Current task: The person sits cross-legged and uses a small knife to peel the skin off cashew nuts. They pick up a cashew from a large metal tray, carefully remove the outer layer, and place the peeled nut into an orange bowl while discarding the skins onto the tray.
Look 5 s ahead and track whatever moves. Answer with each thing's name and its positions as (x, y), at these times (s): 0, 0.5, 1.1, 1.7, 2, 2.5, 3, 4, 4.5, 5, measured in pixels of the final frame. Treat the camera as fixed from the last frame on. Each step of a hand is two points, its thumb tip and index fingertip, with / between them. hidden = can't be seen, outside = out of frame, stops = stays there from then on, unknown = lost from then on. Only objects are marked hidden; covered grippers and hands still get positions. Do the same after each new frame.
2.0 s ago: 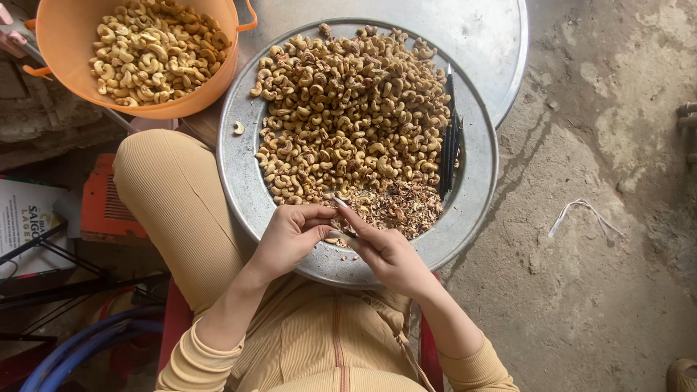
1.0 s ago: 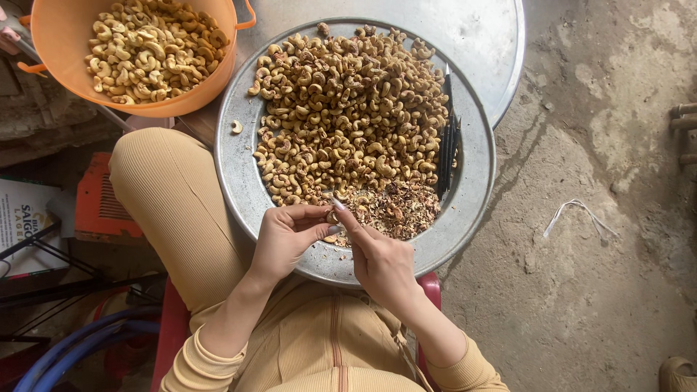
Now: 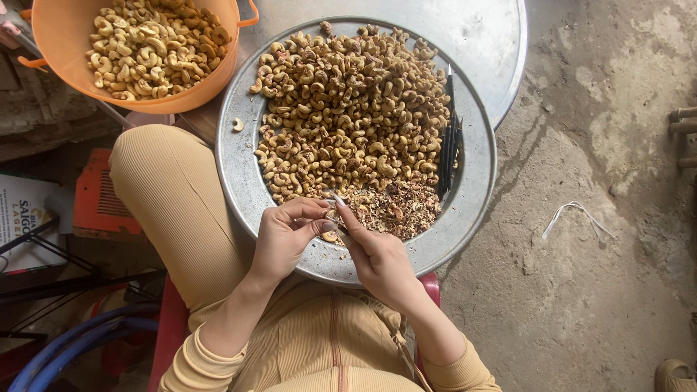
small peeling knife: (339, 223) (339, 225) (339, 223) (337, 226) (336, 227) (334, 233) (338, 238) (340, 236) (340, 239) (339, 241)
cashew nut: (330, 215) (329, 216) (329, 219) (325, 220) (325, 220) (322, 218) (325, 226) (325, 229) stops
left hand: (333, 221)/(331, 215) (335, 224)/(330, 221) (331, 224)/(327, 224) (329, 224)/(320, 223) (329, 222)/(321, 219) (312, 218)/(320, 224) (328, 234)/(326, 235) (335, 234)/(322, 236) stops
right hand: (350, 241)/(338, 205) (345, 242)/(335, 206) (346, 239)/(332, 212) (347, 237)/(331, 205) (347, 243)/(332, 213) (340, 246)/(327, 215) (346, 250)/(331, 212) (349, 249)/(330, 214) (351, 243)/(330, 215) (344, 253)/(324, 216)

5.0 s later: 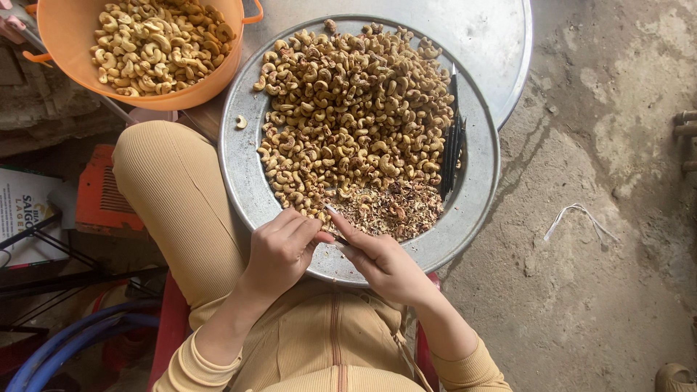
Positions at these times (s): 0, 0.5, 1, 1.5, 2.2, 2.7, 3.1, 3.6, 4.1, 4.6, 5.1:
small peeling knife: (341, 240) (341, 237) (336, 236) (335, 234) (336, 238) (336, 239) (336, 240) (334, 240) (334, 239) (337, 236) (358, 220)
left hand: (335, 235)/(320, 233) (330, 229)/(324, 222) (322, 228)/(318, 226) (321, 228)/(318, 230) (325, 229)/(323, 235) (323, 224)/(319, 233) (331, 229)/(322, 235) (328, 231)/(321, 237) (328, 231)/(322, 236) (330, 231)/(325, 236) (324, 227)/(323, 232)
right hand: (345, 252)/(326, 215) (350, 245)/(333, 215) (350, 244)/(331, 210) (347, 249)/(331, 213) (348, 249)/(330, 216) (343, 251)/(331, 214) (343, 253)/(328, 216) (344, 248)/(328, 216) (340, 253)/(325, 218) (344, 245)/(327, 214) (360, 233)/(348, 204)

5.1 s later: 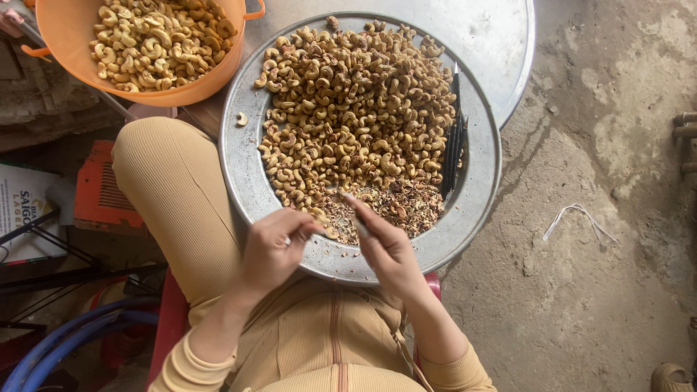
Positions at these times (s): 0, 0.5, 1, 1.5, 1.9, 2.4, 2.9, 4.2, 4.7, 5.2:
small peeling knife: (358, 218) (381, 214) (374, 217) (375, 211) (353, 219) (348, 222) (354, 218) (341, 227) (340, 221) (338, 215)
cashew nut: hidden hidden (331, 219) (323, 193) (326, 206) (332, 213) (331, 210) (329, 223) (327, 216) (328, 214)
left hand: (324, 225)/(323, 229) (295, 161)/(280, 142) (338, 228)/(339, 217) (327, 195)/(336, 177) (328, 206)/(337, 190) (331, 211)/(337, 194) (326, 212)/(332, 193) (336, 227)/(335, 202) (335, 223)/(334, 203) (335, 219)/(334, 204)
right hand: (361, 230)/(348, 201) (382, 222)/(373, 194) (378, 230)/(366, 201) (377, 232)/(374, 201) (363, 234)/(351, 202) (357, 235)/(343, 203) (358, 229)/(345, 195) (351, 240)/(335, 204) (357, 233)/(335, 202) (358, 229)/(332, 200)

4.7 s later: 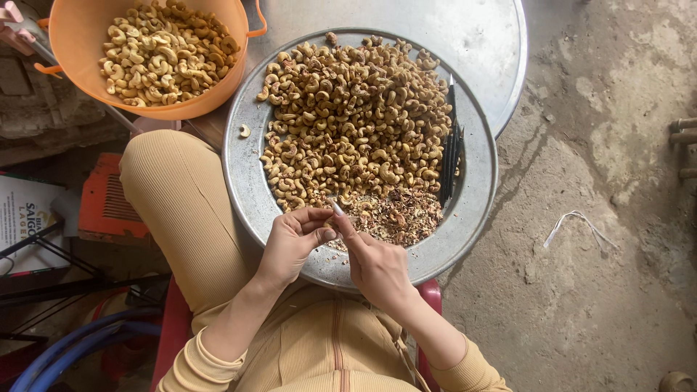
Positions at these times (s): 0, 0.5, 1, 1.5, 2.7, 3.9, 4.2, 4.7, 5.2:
small peeling knife: (341, 230) (339, 224) (350, 209) (339, 234) (388, 219) (353, 226) (350, 230) stops
cashew nut: hidden hidden hidden hidden (343, 190) (337, 213) (337, 218) (338, 222) (339, 224)
left hand: (337, 232)/(335, 212) (336, 228)/(336, 214) (338, 228)/(338, 207) (336, 234)/(342, 219) (347, 193)/(345, 203) (328, 216)/(338, 228) (330, 221)/(335, 228) (338, 226)/(336, 228) (337, 229)/(335, 228)
right hand: (358, 242)/(337, 211) (359, 238)/(334, 210) (370, 230)/(355, 201) (351, 248)/(334, 218) (391, 231)/(384, 202) (363, 242)/(353, 213) (357, 245)/(348, 209) stops

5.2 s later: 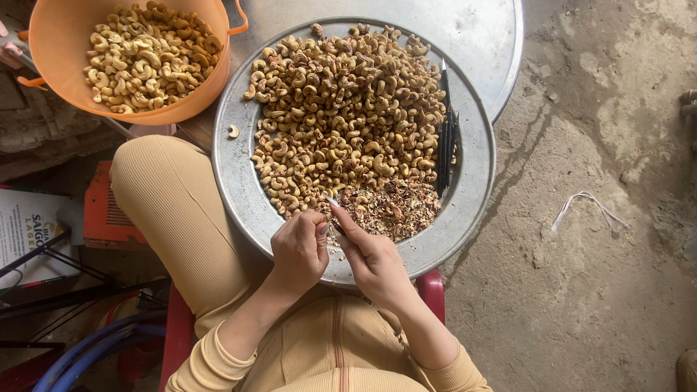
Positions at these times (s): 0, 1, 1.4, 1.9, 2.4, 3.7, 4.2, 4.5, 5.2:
small peeling knife: (337, 225) (391, 206) (378, 212) (336, 222) (334, 223) (335, 231) (336, 225) (339, 230) (341, 228)
cashew nut: hidden (341, 187) (331, 194) (324, 216) (325, 221) stops
left hand: (326, 226)/(325, 225) (337, 196)/(334, 182) (329, 192)/(335, 185) (324, 212)/(337, 205) (329, 220)/(339, 211) (321, 223)/(332, 222) (319, 219)/(330, 227) (313, 216)/(322, 208) (321, 221)/(330, 222)
right hand: (345, 242)/(332, 208) (389, 217)/(382, 189) (380, 223)/(370, 196) (343, 235)/(329, 201) (348, 234)/(331, 204) (344, 243)/(331, 207) (353, 233)/(334, 207) (349, 241)/(334, 205) (349, 237)/(332, 207)

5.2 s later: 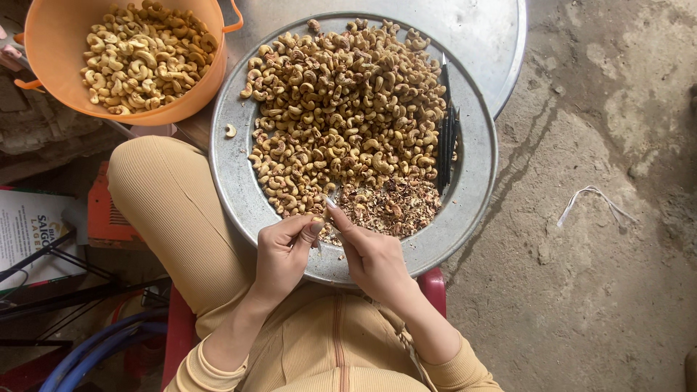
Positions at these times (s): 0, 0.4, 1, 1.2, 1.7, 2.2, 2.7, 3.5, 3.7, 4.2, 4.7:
small peeling knife: (338, 228) (364, 229) (392, 214) (386, 213) (343, 224) (331, 232) (333, 232) (333, 224) (339, 219) (374, 210) (397, 206)
cashew nut: (318, 220) (318, 198) hidden hidden hidden hidden hidden hidden hidden hidden hidden
cashew nut: hidden hidden (350, 184) (342, 186) (331, 215) (321, 224) (325, 227) (323, 220) (324, 212) (303, 218) hidden
left hand: (318, 220)/(327, 221) (316, 196)/(328, 199) (351, 193)/(347, 186) (341, 182)/(348, 175) (342, 219)/(340, 204) (331, 231)/(335, 215) (334, 234)/(334, 216) (329, 220)/(330, 213) (322, 213)/(328, 210) (299, 192)/(322, 210) (360, 195)/(361, 191)
right hand: (346, 236)/(328, 206) (372, 238)/(358, 208) (393, 226)/(384, 198) (386, 228)/(378, 198) (350, 239)/(338, 201) (341, 243)/(323, 213) (347, 243)/(330, 213) (352, 233)/(327, 205) (347, 236)/(332, 208) (376, 222)/(367, 194) (398, 216)/(390, 187)

